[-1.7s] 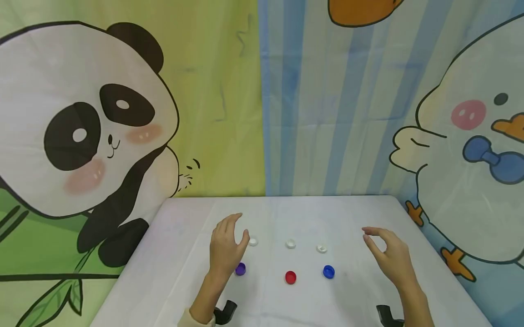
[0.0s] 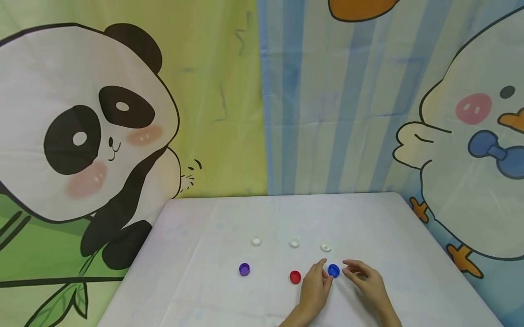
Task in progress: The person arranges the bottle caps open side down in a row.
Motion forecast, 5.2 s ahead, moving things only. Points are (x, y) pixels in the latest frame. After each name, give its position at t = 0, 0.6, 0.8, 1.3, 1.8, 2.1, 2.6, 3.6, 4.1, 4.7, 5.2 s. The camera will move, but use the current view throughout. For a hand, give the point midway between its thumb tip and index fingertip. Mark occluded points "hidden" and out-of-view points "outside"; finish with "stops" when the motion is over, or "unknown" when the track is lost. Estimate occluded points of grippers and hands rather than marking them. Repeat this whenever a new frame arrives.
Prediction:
blue bottle cap: (333, 271) (333, 271) (333, 270) (333, 270) (333, 270) (334, 268) (336, 258) (335, 254) (332, 257) stops
left hand: (328, 269) (329, 269) (329, 270) (330, 270) (330, 270) (330, 268) (331, 258) (329, 256) (325, 258) (320, 252) (323, 259)
right hand: (343, 268) (337, 271) (337, 272) (337, 273) (336, 273) (336, 270) (338, 260) (339, 258) (336, 261) (334, 260) (331, 261)

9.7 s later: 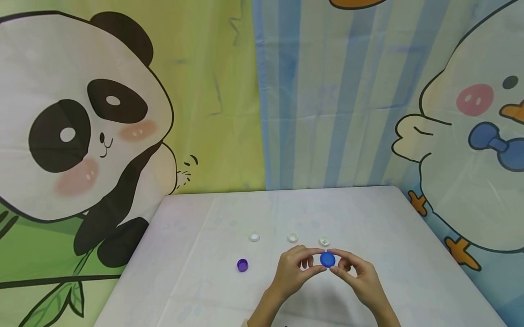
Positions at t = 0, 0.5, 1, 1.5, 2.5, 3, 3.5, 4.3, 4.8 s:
left hand: (323, 261) (325, 263) (327, 262) (328, 266) (327, 263) (314, 255) (300, 249) (290, 274) (289, 275)
right hand: (330, 261) (330, 262) (332, 263) (333, 267) (333, 271) (333, 266) (311, 263) (298, 273) (296, 275)

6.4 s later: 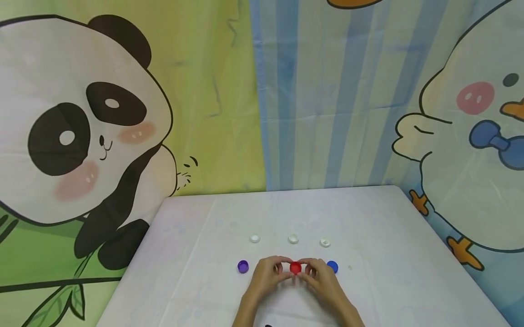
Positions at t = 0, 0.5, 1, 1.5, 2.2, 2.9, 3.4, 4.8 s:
red bottle cap: (296, 268) (298, 259) (301, 255) stops
left hand: (292, 270) (295, 261) stops
right hand: (296, 271) (300, 262) (303, 258) (306, 260) (305, 260) (305, 261) (304, 260) (306, 266)

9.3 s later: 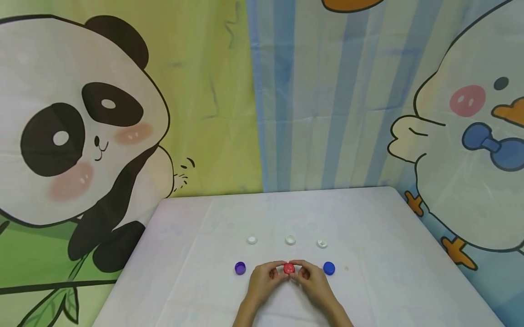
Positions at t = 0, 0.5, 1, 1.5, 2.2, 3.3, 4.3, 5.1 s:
purple bottle cap: (240, 268) (240, 268) (240, 268) (240, 268) (240, 268) (240, 268) (245, 264) (261, 253)
left hand: (286, 272) (286, 273) (286, 273) (280, 272) (245, 260) (233, 269) (239, 267) (253, 257)
right hand: (288, 270) (288, 273) (289, 273) (289, 270) (267, 261) (242, 268) (244, 266) (260, 257)

